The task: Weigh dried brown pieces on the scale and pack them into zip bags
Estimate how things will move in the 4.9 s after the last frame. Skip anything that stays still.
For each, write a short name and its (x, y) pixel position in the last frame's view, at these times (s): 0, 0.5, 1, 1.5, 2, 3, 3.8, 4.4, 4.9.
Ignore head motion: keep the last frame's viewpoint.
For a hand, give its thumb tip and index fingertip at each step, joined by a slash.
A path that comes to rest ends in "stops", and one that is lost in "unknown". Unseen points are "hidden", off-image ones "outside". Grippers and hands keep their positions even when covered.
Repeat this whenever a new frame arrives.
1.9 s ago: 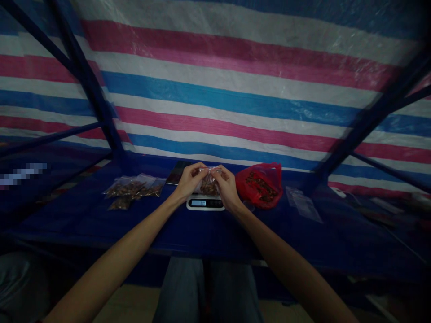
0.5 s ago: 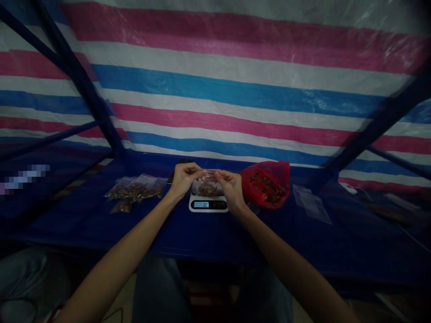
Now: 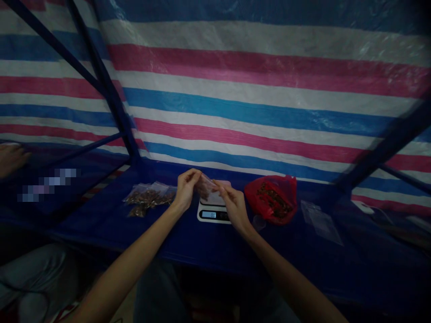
filled clear zip bag: (205, 188) (140, 200) (138, 211) stops
left hand: (200, 171)/(200, 178) (148, 175)/(147, 177) (142, 181)/(137, 166) (187, 165)/(191, 147) (192, 173)/(199, 160) (188, 172)/(191, 159) (191, 174)/(197, 175) stops
right hand: (221, 188)/(212, 181) (279, 230)/(281, 215) (272, 235)/(264, 215) (277, 194)/(267, 191) (274, 195)/(266, 190) (269, 189)/(263, 188) (269, 191)/(265, 190) (264, 216)/(255, 221) (257, 215)/(253, 219)

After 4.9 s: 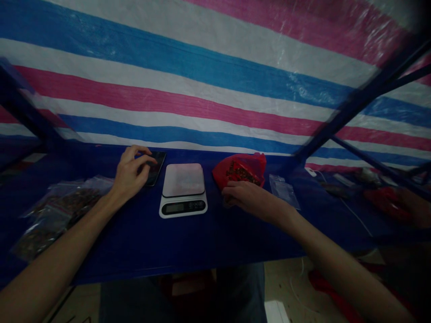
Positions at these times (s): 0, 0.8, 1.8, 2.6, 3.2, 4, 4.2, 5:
right hand: (230, 199)/(226, 204) (229, 199)/(220, 200) (223, 170)/(221, 172) (225, 174)/(222, 175) (234, 167)/(229, 167) (239, 174)/(240, 172) (236, 190)/(236, 187) (232, 205)/(226, 210)

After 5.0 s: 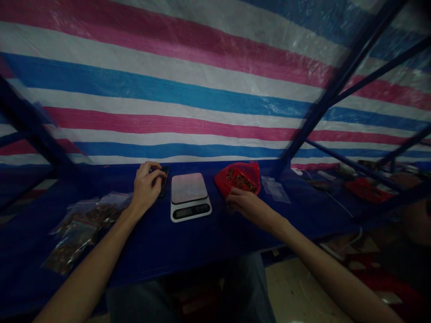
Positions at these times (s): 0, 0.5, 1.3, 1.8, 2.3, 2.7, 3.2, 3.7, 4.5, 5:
small clear cup: (231, 207) (230, 207) (217, 210) stops
right hand: (232, 203)/(228, 209) (234, 210)/(228, 209) (227, 172)/(226, 171) (231, 170)/(226, 170) (230, 185)/(227, 184) (220, 205)/(215, 207) (221, 193)/(213, 195) (239, 175)/(243, 174) (234, 169)/(231, 169) (218, 207)/(213, 210)

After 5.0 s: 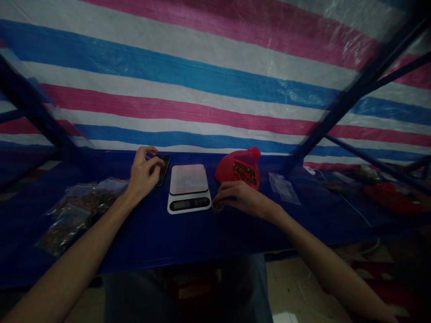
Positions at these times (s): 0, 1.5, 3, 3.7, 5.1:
right hand: (218, 203)/(212, 205) (227, 187)/(223, 184) (250, 167)/(244, 168) (233, 167)/(230, 164) (215, 203)/(213, 200)

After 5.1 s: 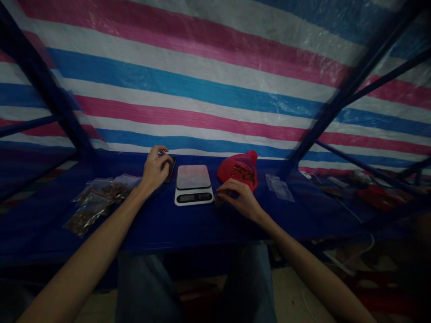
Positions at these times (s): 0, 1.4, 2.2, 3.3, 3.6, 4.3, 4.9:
small clear cup: (219, 200) (219, 200) (219, 200) (219, 200) (217, 193) (197, 175) (197, 175)
right hand: (217, 196)/(216, 193) (235, 173)/(235, 171) (224, 191)/(220, 199) (215, 198)/(207, 192) (216, 198)/(206, 183) (250, 159)/(245, 153) (273, 178)/(272, 174)

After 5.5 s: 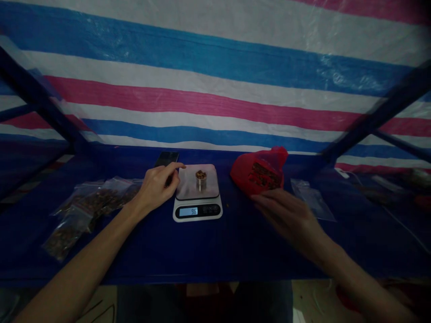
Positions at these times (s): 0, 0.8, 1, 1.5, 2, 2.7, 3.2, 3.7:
right hand: (263, 204)/(254, 196) (207, 166)/(205, 168) (247, 157)/(240, 158) (258, 167)/(252, 165) (263, 161)/(254, 162) (261, 162)/(253, 161) (203, 172)/(199, 176) (208, 165)/(203, 168)

